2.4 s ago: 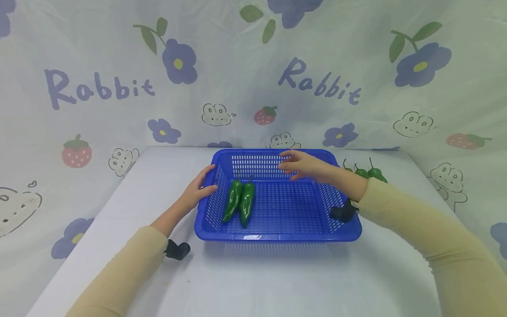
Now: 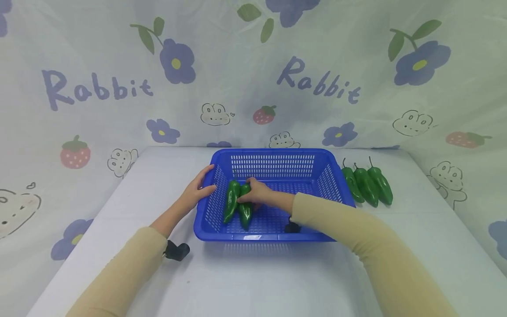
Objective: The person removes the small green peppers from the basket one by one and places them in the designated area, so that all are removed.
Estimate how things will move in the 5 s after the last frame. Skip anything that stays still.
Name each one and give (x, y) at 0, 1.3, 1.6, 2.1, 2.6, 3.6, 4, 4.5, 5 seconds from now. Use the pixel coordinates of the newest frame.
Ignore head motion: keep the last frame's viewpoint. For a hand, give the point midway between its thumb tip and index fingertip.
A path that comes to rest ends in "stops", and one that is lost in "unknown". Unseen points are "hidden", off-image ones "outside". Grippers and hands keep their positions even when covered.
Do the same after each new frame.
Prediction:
green pepper: (246, 205) (273, 186) (287, 180) (313, 176) (339, 175) (383, 177) (394, 172) (406, 171) (403, 175)
right hand: (233, 193) (261, 171) (276, 163) (304, 158) (332, 155) (377, 158) (388, 153) (402, 155) (397, 161)

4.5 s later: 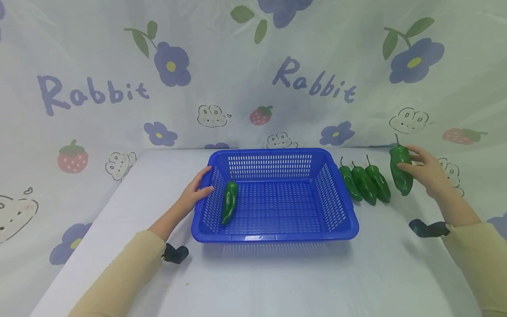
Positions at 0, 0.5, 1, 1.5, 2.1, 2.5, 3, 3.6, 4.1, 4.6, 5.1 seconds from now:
green pepper: (402, 169) (399, 173) (393, 178) stops
right hand: (398, 153) (393, 158) (387, 167) (383, 170) (387, 169) (390, 160) (386, 150) (360, 133) (324, 131) (277, 151) (244, 167)

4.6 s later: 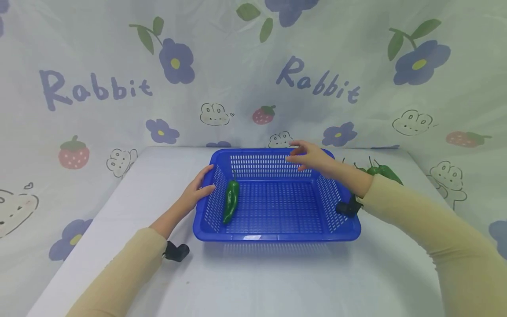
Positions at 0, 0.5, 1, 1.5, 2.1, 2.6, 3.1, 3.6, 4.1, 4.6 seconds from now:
green pepper: (231, 201) (231, 201) (231, 201) (231, 202) (231, 205) (230, 208) (240, 204) (257, 194) (285, 181) (316, 169)
right hand: (280, 151) (246, 166) (229, 183) (220, 190) (217, 193) (216, 196) (224, 190) (241, 179) (270, 162) (303, 147)

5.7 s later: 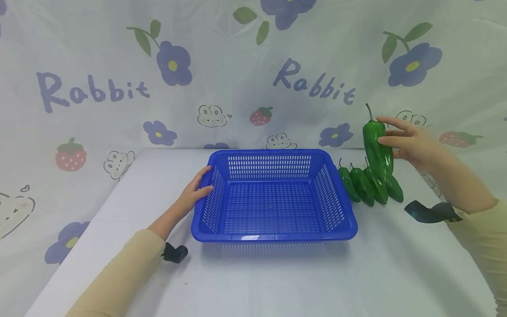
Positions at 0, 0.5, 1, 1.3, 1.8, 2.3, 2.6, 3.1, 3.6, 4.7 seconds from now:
green pepper: (379, 151) (403, 151) (411, 158) (415, 161) (411, 171) (404, 178) (402, 181) stops
right hand: (372, 129) (398, 129) unknown

